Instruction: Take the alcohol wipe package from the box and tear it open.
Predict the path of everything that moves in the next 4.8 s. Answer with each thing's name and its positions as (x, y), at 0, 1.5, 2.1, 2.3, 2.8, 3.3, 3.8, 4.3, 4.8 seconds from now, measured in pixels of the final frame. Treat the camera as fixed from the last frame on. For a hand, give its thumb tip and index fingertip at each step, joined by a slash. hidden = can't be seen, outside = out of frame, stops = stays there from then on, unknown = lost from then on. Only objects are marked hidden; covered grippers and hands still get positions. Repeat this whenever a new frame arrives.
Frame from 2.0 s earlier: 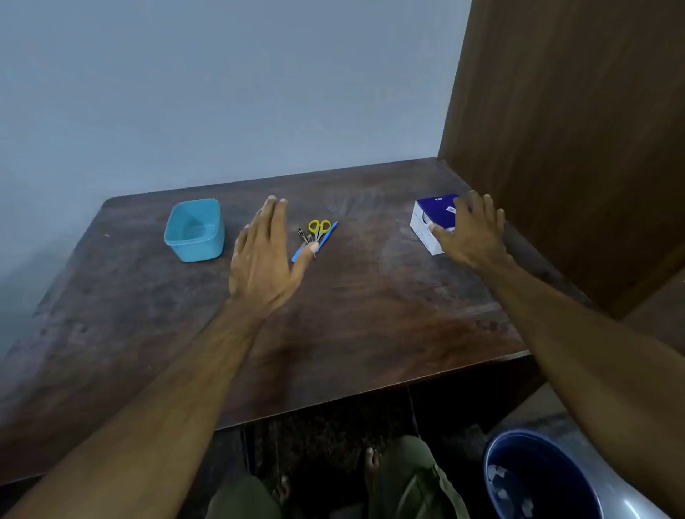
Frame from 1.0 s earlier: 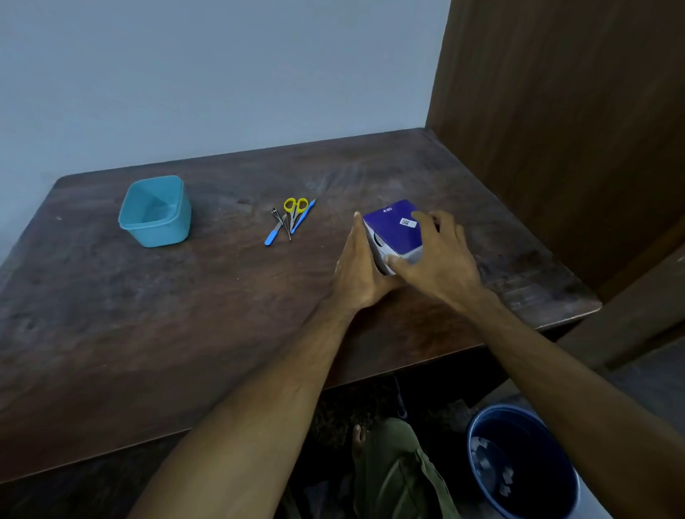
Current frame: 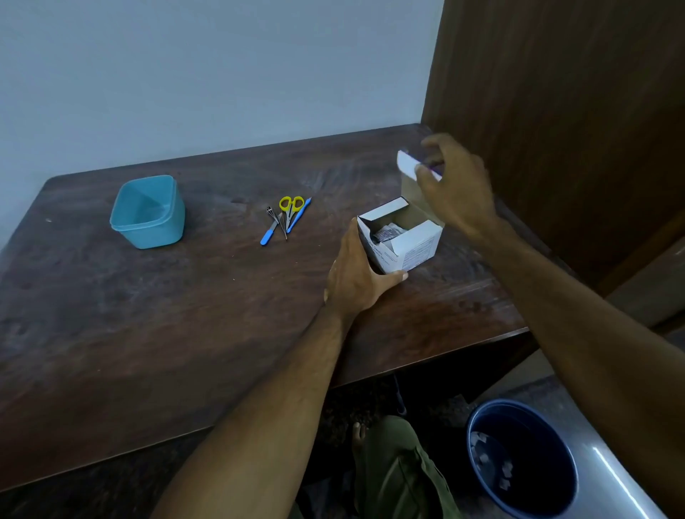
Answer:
purple and white cardboard box: (402, 238) (402, 240) (423, 224) (435, 230) (412, 233) stops
printed alcohol wipe packet: (390, 232) (392, 229) (340, 220) (344, 217) (311, 229) (283, 255) (282, 255) (279, 256) (276, 257)
left hand: (407, 276)/(369, 222) (408, 275)/(356, 213) (395, 271)/(373, 248) (399, 267)/(377, 244) (289, 244)/(303, 244) (272, 245)/(285, 246) (275, 248)/(285, 248) (270, 249)/(279, 251) (267, 248)/(279, 251)
right hand: (419, 165)/(422, 145) (396, 199)/(398, 209) (363, 213)/(353, 213) (366, 209)/(356, 208) (335, 232)/(325, 233) (301, 257)/(289, 257) (293, 257)/(290, 249) (293, 261)/(292, 253) (295, 259)/(283, 254)

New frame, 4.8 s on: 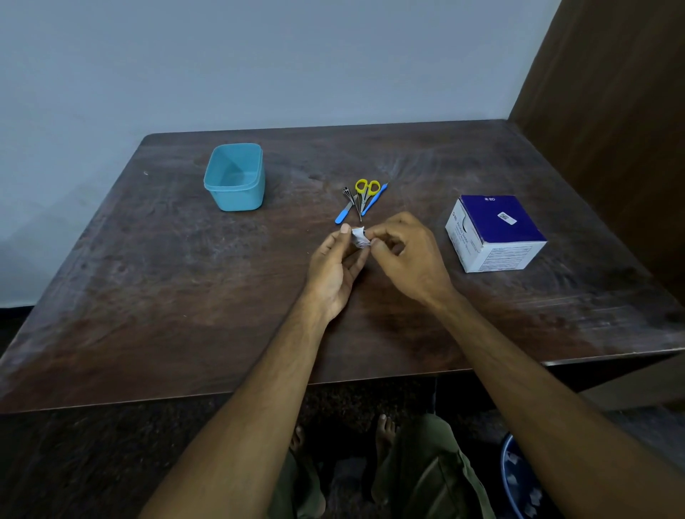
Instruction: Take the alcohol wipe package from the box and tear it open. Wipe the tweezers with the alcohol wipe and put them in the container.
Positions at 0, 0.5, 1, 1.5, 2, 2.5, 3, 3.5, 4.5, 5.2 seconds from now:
printed alcohol wipe packet: (360, 237) (362, 236) (362, 234) (319, 247) (285, 263) (266, 261) (257, 258) stops
small white alcohol wipe: hidden hidden hidden (379, 228) (365, 241) (367, 242) (371, 241) (373, 240) (367, 215) (316, 198)
silver metal nail clipper: (349, 195) (349, 195) (349, 195) (349, 195) (349, 195) (349, 195) (349, 195) (347, 191) (322, 207) (322, 191)
left hand: (349, 227)/(361, 232) (350, 232)/(364, 230) (348, 229)/(359, 228) (305, 232)/(313, 238) (281, 245)/(286, 249) (276, 232)/(280, 231) (339, 191)/(339, 200) (351, 187)/(338, 198) (317, 215)/(318, 214) (316, 207)/(319, 203)
right hand: (376, 242)/(365, 235) (376, 229)/(375, 223) (380, 231)/(375, 233) (383, 228)/(380, 226) (367, 240)/(366, 240) (368, 241)/(367, 238) (373, 239)/(370, 237) (375, 236)/(372, 234) (370, 216)/(368, 213) (323, 201)/(316, 196)

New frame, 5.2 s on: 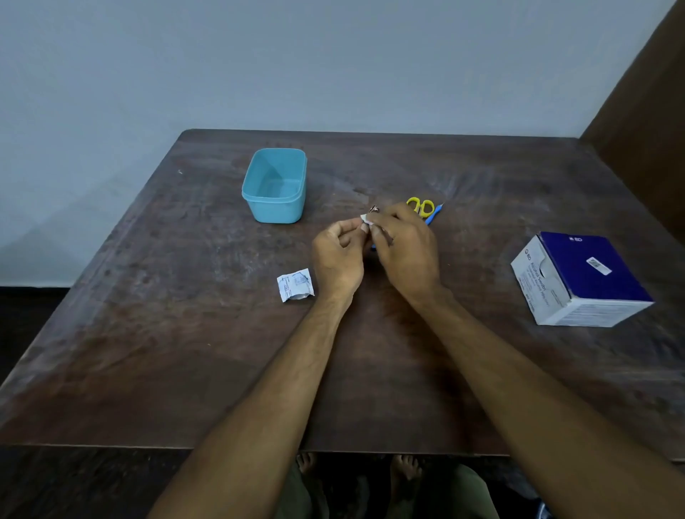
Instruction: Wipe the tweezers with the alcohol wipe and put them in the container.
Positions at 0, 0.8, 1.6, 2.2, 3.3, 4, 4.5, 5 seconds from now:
small white alcohol wipe: (366, 219) (367, 229) (391, 213) (389, 218) (385, 221) (382, 221) (384, 222) (383, 215)
silver metal nail clipper: (372, 212) (373, 218) (383, 229) (382, 228) (380, 233) (379, 232) (377, 220) (375, 221)
left hand: (364, 229)/(367, 224) (362, 235)/(366, 228) (375, 236)/(377, 231) (371, 231)/(382, 240) (376, 238)/(381, 241) (372, 237)/(374, 237) (371, 229)/(381, 243) (361, 229)/(366, 248)
right hand: (374, 224)/(365, 216) (375, 235)/(369, 226) (390, 215)/(387, 213) (397, 220)/(389, 213) (398, 229)/(387, 220) (394, 231)/(387, 227) (386, 232)/(381, 225) (387, 221)/(380, 215)

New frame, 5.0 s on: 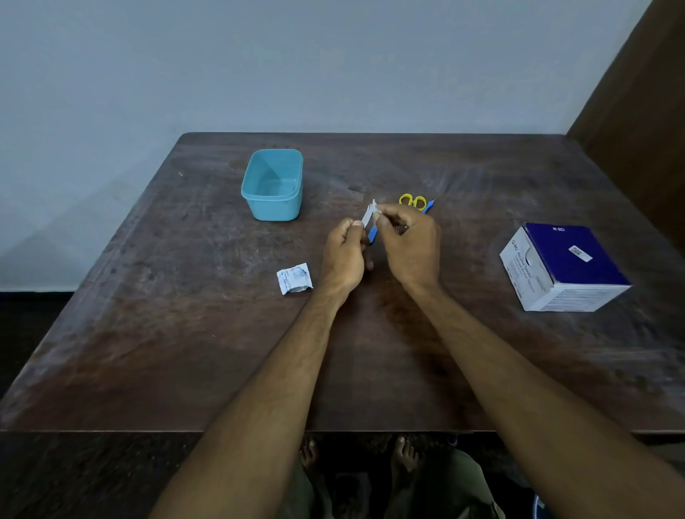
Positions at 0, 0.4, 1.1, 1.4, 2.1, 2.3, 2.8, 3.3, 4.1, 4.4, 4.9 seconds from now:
silver metal nail clipper: (368, 215) (368, 214) (373, 217) (376, 214) (384, 209) (386, 208) (371, 214) (375, 224) (377, 221) (375, 225) (374, 219)
left hand: (356, 224)/(361, 242) (355, 223)/(362, 239) (362, 221)/(361, 243) (364, 221)/(365, 243) (372, 227)/(373, 240) (372, 225)/(378, 235) (367, 225)/(372, 235) (371, 232)/(376, 241) stops
right hand: (380, 216)/(374, 210) (379, 218)/(371, 212) (393, 210)/(382, 202) (391, 211)/(382, 200) (378, 210)/(379, 218) (380, 212)/(379, 212) (387, 213)/(384, 208) (385, 222)/(381, 222) (392, 208)/(383, 204) (378, 225)/(381, 226) (391, 215)/(384, 206)

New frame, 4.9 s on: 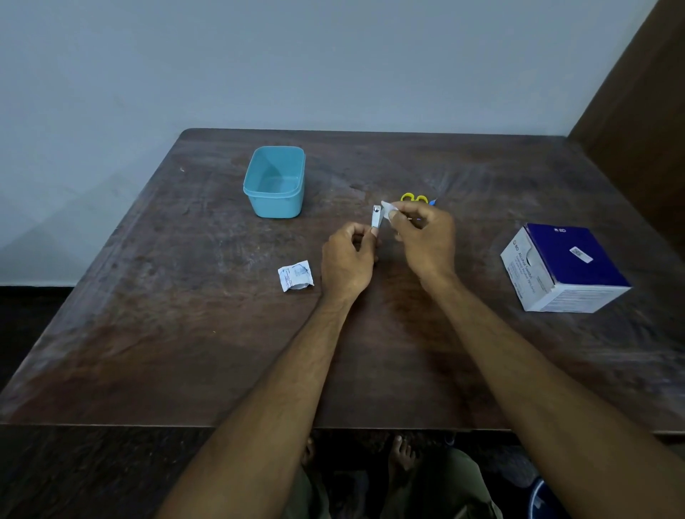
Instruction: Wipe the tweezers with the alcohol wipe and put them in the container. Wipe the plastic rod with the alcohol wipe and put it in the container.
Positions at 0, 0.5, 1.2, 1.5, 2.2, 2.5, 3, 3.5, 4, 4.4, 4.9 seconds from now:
small white alcohol wipe: (387, 210) (384, 207) (348, 195) (350, 199) (412, 202) (412, 214) (382, 211) (375, 220) (386, 208) (388, 203) (386, 212)
silver metal nail clipper: (376, 217) (369, 208) (270, 173) (270, 179) (271, 191) stops
left hand: (374, 228)/(378, 239) (368, 219)/(371, 226) (262, 179)/(247, 170) (262, 182)/(247, 170) (382, 232)/(362, 228) (372, 230)/(358, 221) (369, 244)/(371, 243) stops
right hand: (393, 213)/(386, 205) (385, 211)/(385, 208) (347, 195)/(351, 191) (351, 198)/(351, 195) (409, 203)/(411, 202) (410, 214)/(412, 214) (393, 216)/(384, 211) (388, 231)/(383, 224) (397, 213)/(385, 203) (397, 213)/(389, 201) (397, 214)/(386, 207)

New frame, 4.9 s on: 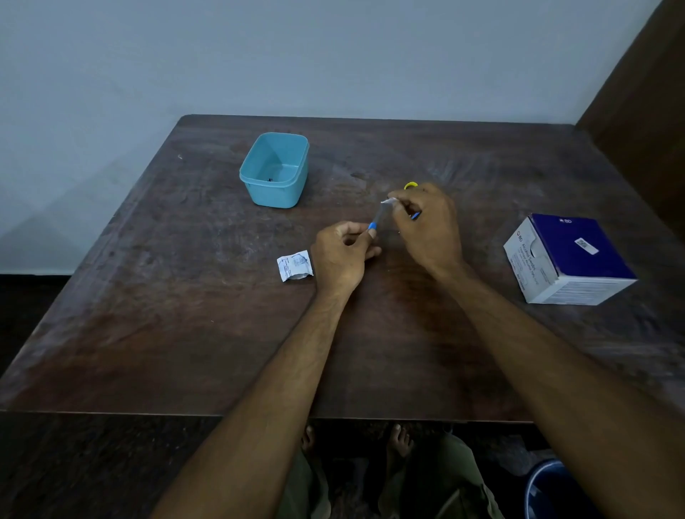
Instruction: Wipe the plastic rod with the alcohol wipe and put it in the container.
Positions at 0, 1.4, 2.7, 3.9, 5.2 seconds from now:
right hand: (399, 203)/(388, 196) (391, 213)/(385, 209) (396, 210)/(390, 209) (392, 221)/(391, 222) (403, 210)/(396, 208)

